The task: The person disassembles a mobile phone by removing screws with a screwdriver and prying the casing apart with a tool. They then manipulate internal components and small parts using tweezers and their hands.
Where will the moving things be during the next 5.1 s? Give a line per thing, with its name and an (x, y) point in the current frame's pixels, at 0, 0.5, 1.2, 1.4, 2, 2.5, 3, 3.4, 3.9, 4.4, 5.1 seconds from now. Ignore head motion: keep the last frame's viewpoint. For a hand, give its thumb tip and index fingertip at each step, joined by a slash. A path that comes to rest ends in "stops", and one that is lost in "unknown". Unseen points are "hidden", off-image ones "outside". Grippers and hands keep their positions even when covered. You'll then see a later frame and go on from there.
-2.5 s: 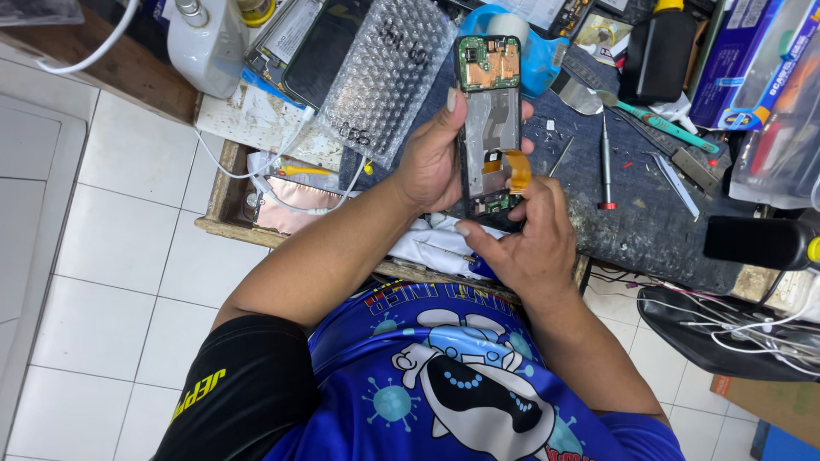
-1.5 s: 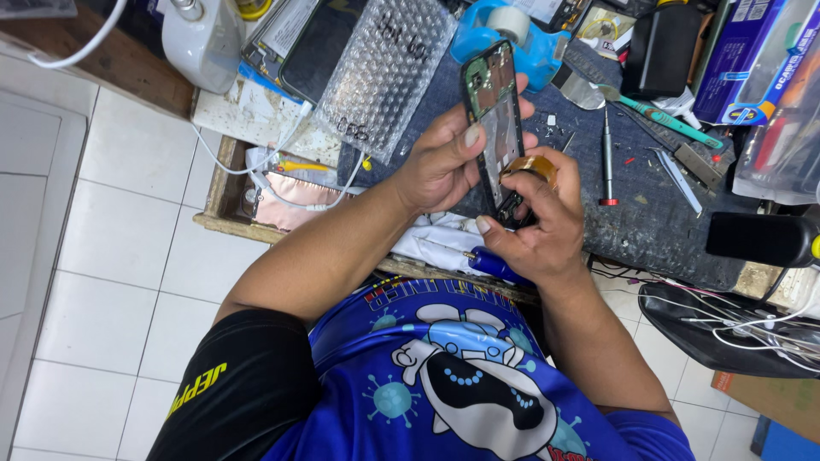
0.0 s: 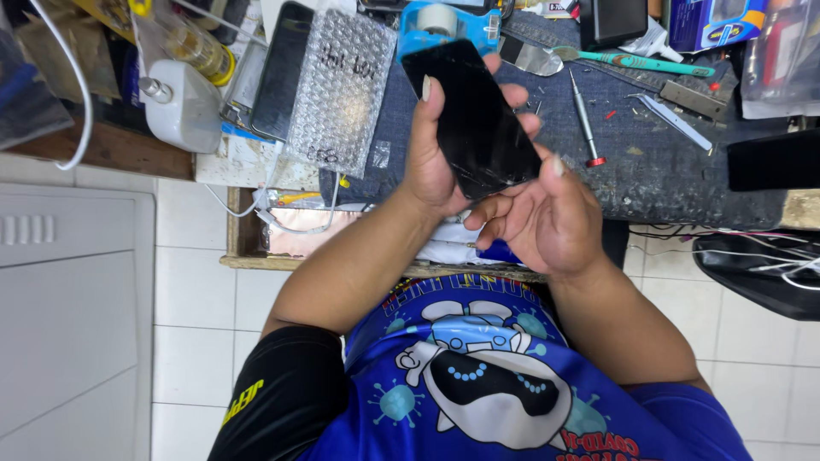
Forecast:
black phone with cracked screen: (470, 120) (487, 134) (480, 131) (468, 120) (412, 104) (419, 106) (438, 120) (406, 95) (397, 92) (414, 106) (447, 125)
flat metal pry blade: (693, 99) (693, 99) (693, 99) (693, 99) (693, 99) (693, 99) (693, 99) (693, 99) (693, 99) (643, 122) (566, 159)
left hand: (423, 81)/(494, 62) (424, 96)/(509, 86) (413, 100)/(500, 84) (400, 109)/(491, 71) (359, 121)/(431, 49) (364, 118)/(446, 72) (375, 114)/(466, 75) (346, 103)/(427, 52) (332, 108)/(414, 55) (352, 91)/(438, 57) (391, 98)/(474, 85)
right hand: (559, 156)/(491, 146) (551, 173)/(501, 147) (534, 187)/(504, 177) (511, 198)/(509, 183) (575, 175)/(577, 163) (553, 230)/(563, 225) (543, 189)/(547, 180) (738, 151)/(732, 134) (698, 136)/(707, 116) (680, 104)/(694, 105) (598, 201)/(597, 186)

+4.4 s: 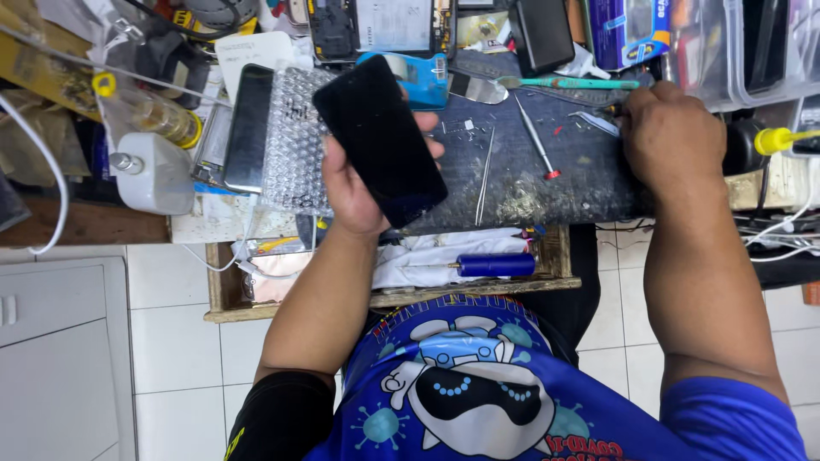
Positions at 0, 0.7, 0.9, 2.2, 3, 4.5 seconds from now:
black phone with cracked screen: (381, 141) (413, 155) (412, 155) (409, 155) (410, 155) (417, 159)
flat metal pry blade: (594, 136) (527, 174) (506, 186) (490, 208) (491, 208) (500, 206)
left hand: (322, 134)/(397, 97) (359, 136)/(433, 117) (357, 139)/(432, 121) (405, 166)/(432, 135) (408, 167)/(431, 134) (418, 168)/(441, 142)
right hand: (623, 114)/(635, 113) (561, 207)/(557, 195) (530, 211)/(522, 190) (488, 209)/(491, 204) (489, 210)/(492, 204) (489, 205)/(491, 195)

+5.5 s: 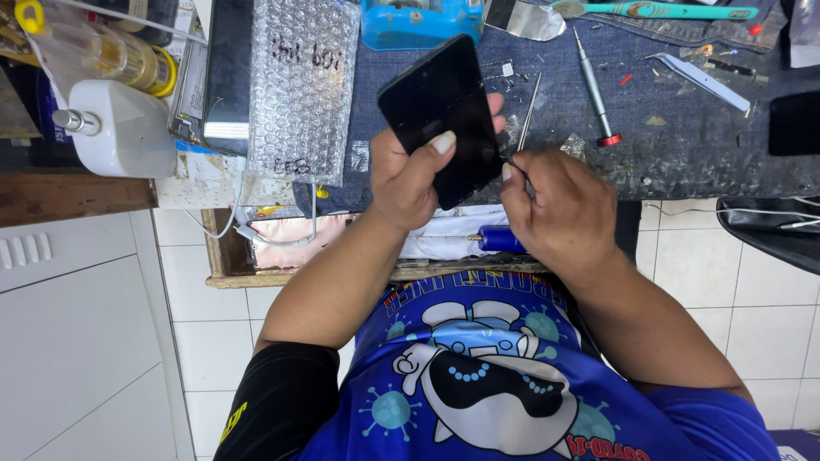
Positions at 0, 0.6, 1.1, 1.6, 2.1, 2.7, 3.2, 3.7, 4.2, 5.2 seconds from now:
black phone with cracked screen: (443, 120) (438, 107) (436, 103) (434, 110) (434, 108) (434, 106) (433, 115) (464, 125) (457, 120) (441, 110)
flat metal pry blade: (515, 168) (507, 147) (505, 144) (510, 151) (509, 152) (505, 146) (506, 150) hidden hidden hidden
left hand: (445, 140)/(474, 95) (460, 112)/(467, 93) (461, 112)/(470, 93) (451, 116)/(463, 97) (453, 113)/(464, 94) (457, 109)/(469, 91) (450, 110)/(464, 88) (445, 131)/(469, 133) (486, 185)/(493, 188) (462, 147)/(429, 40)
right hand: (509, 168)/(517, 166) (507, 155)/(514, 151) (505, 151)/(513, 147) (509, 162)/(509, 162) (509, 160)/(516, 156) (507, 155)/(514, 151) (510, 156)/(520, 150) (545, 168)/(538, 168) unknown

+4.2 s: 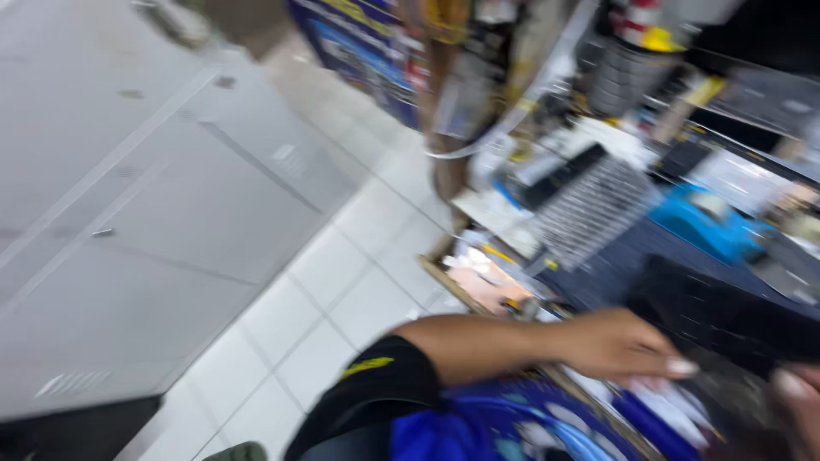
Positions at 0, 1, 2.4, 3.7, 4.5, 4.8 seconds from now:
left hand: (685, 356)/(677, 366) (676, 319)/(701, 243) (681, 343)/(710, 261) (692, 340)/(711, 265) (684, 341)/(709, 265) (683, 341)/(708, 266)

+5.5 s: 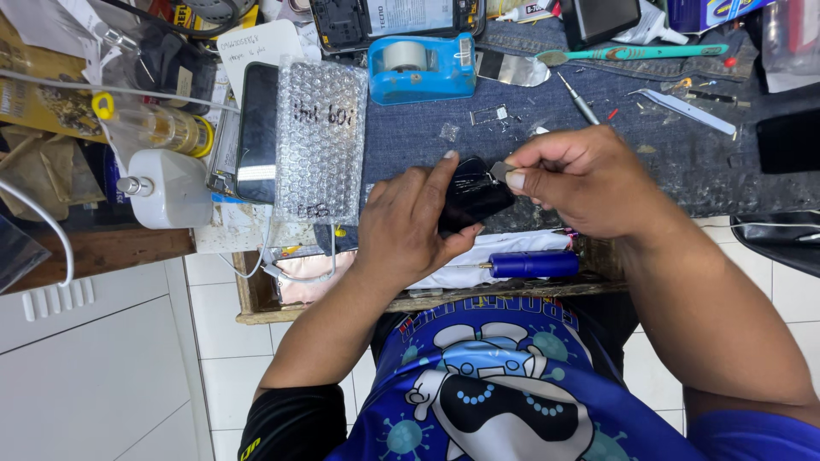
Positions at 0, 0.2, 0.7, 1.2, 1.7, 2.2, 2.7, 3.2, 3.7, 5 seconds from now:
black phone with cracked screen: (464, 197) (463, 194) (464, 195) (468, 200) (468, 201) (468, 194) (468, 195) (466, 197) (502, 206) (490, 203)
flat metal pry blade: (502, 170) (501, 170) (497, 169) (500, 172) (495, 174) (494, 167) (491, 165) (493, 175) (532, 206) (519, 198)
left hand: (479, 232)/(451, 153) (480, 233)/(456, 152) (477, 234)/(457, 155) (479, 233)/(460, 157) (478, 232)/(459, 158) (478, 231)/(458, 153) (475, 230)/(458, 153) (476, 230)/(461, 157) (501, 220)/(495, 176) (489, 216)/(490, 178)
right hand: (509, 178)/(505, 173) (510, 179)/(510, 171) (504, 176)/(504, 169) (509, 178)/(505, 169) (507, 179)/(503, 170) (499, 176)/(505, 170) (498, 173)/(506, 168) (513, 182)/(499, 169) (557, 221)/(543, 202) (531, 230)/(521, 204)

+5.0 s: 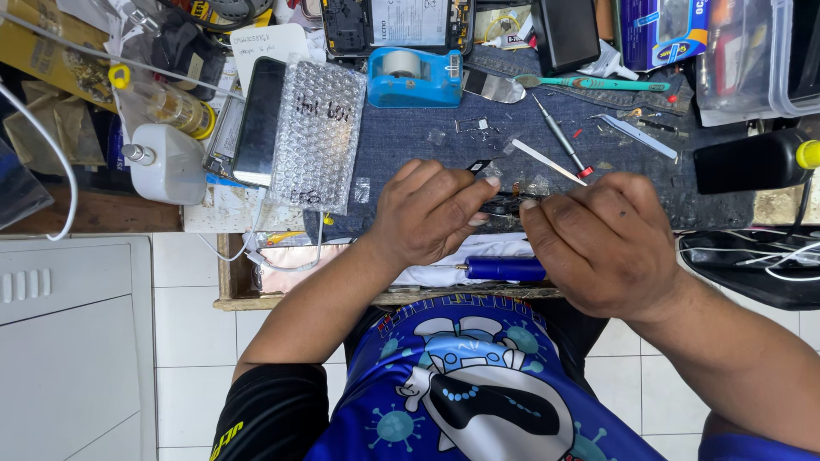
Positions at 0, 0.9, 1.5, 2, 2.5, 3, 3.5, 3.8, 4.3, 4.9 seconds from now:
black phone with cracked screen: (493, 205) (486, 211) (487, 204) (516, 182) (528, 176) (521, 196) (511, 209) (510, 206) (507, 206) (503, 211)
flat metal pry blade: (523, 199) (511, 211) (514, 205) hidden hidden hidden hidden (545, 206) (538, 208) (529, 213)
left hand: (490, 218)/(496, 181) (490, 228)/(492, 185) (491, 219)/(487, 215) (494, 195)/(500, 191) (502, 187)/(512, 182) (493, 206)/(510, 170) (478, 213)/(499, 186) (481, 214)/(501, 186) (485, 213)/(501, 184) (490, 216)/(504, 180)
right hand: (532, 227)/(525, 203) (521, 234)/(515, 216) (524, 225)/(522, 213) (545, 195)/(541, 189) (573, 186)/(569, 171) (580, 202)/(568, 185) (576, 213)/(567, 210) (577, 219)/(558, 205) (562, 221)/(554, 210) (558, 225)/(540, 216)

